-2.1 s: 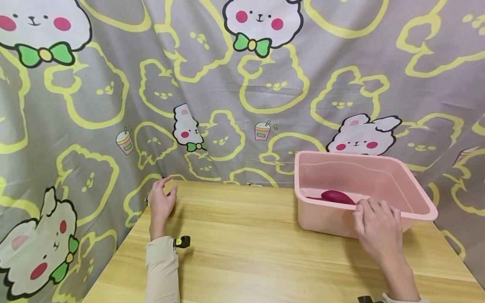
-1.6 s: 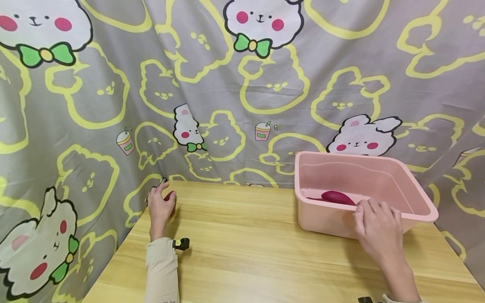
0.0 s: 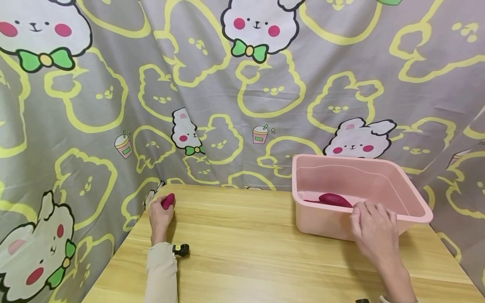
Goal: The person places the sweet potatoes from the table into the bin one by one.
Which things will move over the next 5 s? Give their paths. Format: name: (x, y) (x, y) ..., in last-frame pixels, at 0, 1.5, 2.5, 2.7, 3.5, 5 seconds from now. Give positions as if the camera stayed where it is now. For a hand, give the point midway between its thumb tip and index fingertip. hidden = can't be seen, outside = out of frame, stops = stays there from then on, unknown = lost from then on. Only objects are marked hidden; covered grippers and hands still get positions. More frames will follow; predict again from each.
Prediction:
purple sweet potato: (167, 202) (167, 190) (173, 180) (175, 178) (184, 174) (214, 174)
left hand: (166, 202) (167, 189) (173, 179) (176, 177) (185, 172) (216, 173)

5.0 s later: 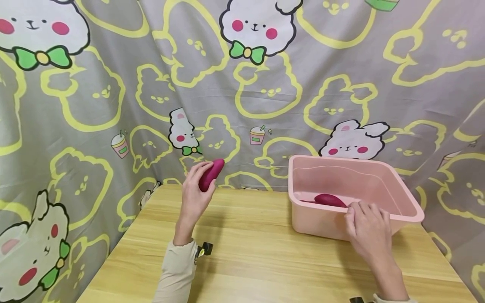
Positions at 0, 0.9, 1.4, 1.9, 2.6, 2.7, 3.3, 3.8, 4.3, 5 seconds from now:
purple sweet potato: (211, 174) (235, 175) (245, 175) (262, 177) (285, 178) (287, 178) (302, 179) (315, 183) (320, 188) hidden
left hand: (214, 173) (238, 174) (249, 174) (265, 176) (287, 177) (289, 178) (304, 179) (316, 183) (320, 187) unknown

